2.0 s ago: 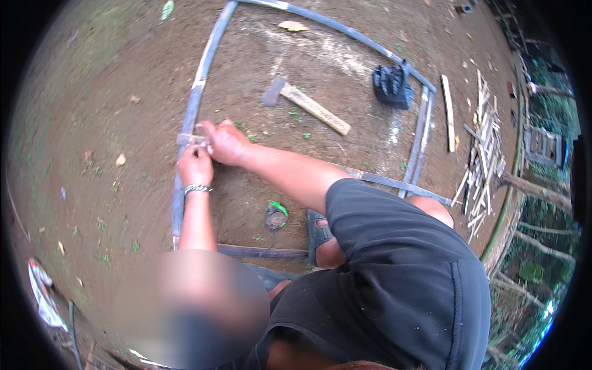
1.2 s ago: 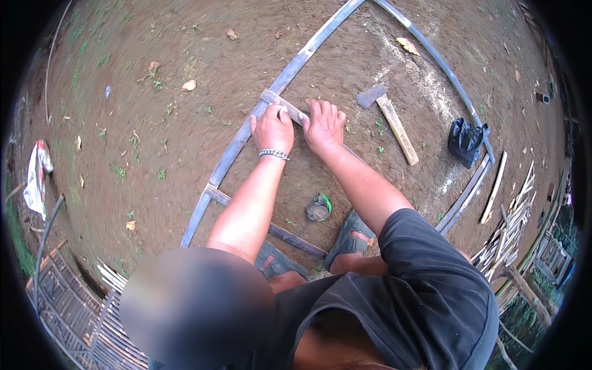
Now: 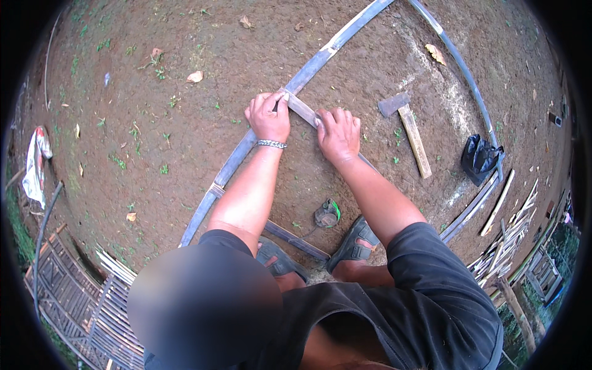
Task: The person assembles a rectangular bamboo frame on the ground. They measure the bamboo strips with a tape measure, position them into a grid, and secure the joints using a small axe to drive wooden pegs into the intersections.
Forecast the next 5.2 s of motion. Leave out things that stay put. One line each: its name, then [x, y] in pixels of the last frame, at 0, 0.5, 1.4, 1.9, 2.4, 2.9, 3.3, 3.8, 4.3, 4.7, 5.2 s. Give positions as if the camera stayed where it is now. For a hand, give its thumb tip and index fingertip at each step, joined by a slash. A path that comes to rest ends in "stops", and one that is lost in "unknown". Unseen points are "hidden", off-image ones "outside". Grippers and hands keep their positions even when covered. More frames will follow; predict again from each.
small axe with wooden handle: [411, 130] [411, 130] [413, 126] [318, 113] [312, 114] [320, 109] [311, 115] [336, 101] [351, 94] [358, 95] [321, 97]
long bamboo cross strip: [367, 164] [367, 162] [377, 176] [353, 153] [339, 139] [341, 137] [336, 139] [343, 136] [339, 135] [351, 136] [373, 172]
left hand: [286, 98]/[281, 96] [287, 98]/[283, 97] [289, 97]/[286, 97] [289, 95]/[288, 96] [289, 95]/[287, 96] [289, 96]/[288, 97] [288, 97]/[287, 97] [291, 95]/[288, 97] [302, 107]/[299, 104] [347, 117]/[341, 115] [347, 120]/[347, 115]
right hand: [318, 123]/[320, 114] [320, 123]/[321, 112] [417, 156]/[426, 143] [339, 152]/[343, 129] [335, 150]/[336, 125] [337, 148]/[339, 123] [336, 151]/[337, 125] [338, 143]/[349, 115] [335, 138]/[362, 110] [343, 138]/[366, 113] [352, 122]/[346, 103]

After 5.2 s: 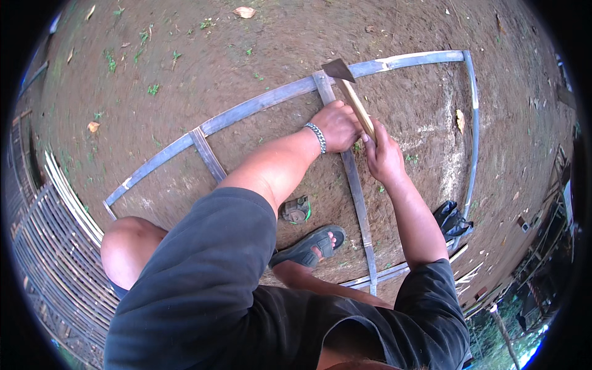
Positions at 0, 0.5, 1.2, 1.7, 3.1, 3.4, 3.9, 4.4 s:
small axe with wooden handle: [353, 100] [352, 99] [347, 101] [367, 97] [348, 95] [397, 132] [415, 167] [395, 291]
long bamboo cross strip: [356, 190] [356, 189] [357, 190] [357, 187] [357, 184] [358, 188] [365, 205] [365, 205]
left hand: [359, 132]/[361, 128] [356, 133]/[359, 128] [358, 133]/[358, 128] [357, 138]/[353, 135] [359, 134]/[352, 133] [361, 135]/[354, 132] [254, 155]/[262, 136] [223, 157]/[238, 106]
right hand: [366, 137]/[370, 117] [370, 132]/[373, 112] [371, 136]/[373, 115] [378, 130]/[381, 112] [374, 128]/[379, 118] [398, 160]/[406, 150] [404, 196]/[416, 187] [374, 312]/[389, 307]

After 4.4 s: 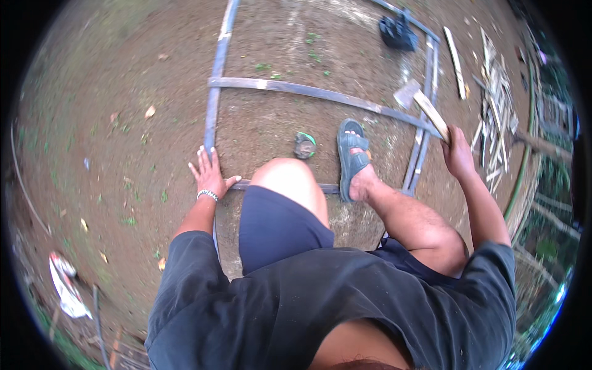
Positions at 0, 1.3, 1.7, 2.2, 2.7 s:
small axe with wooden handle: [426, 108] [434, 183] [427, 197] hidden hidden
left hand: [238, 179]/[210, 148] [221, 190]/[188, 178] [226, 183]/[194, 174] [237, 190]/[203, 183] [273, 225]/[255, 209]
right hand: [443, 141]/[447, 125] [415, 180]/[430, 182] [358, 192]/[359, 177] [329, 172]/[335, 149] [299, 153]/[305, 122]

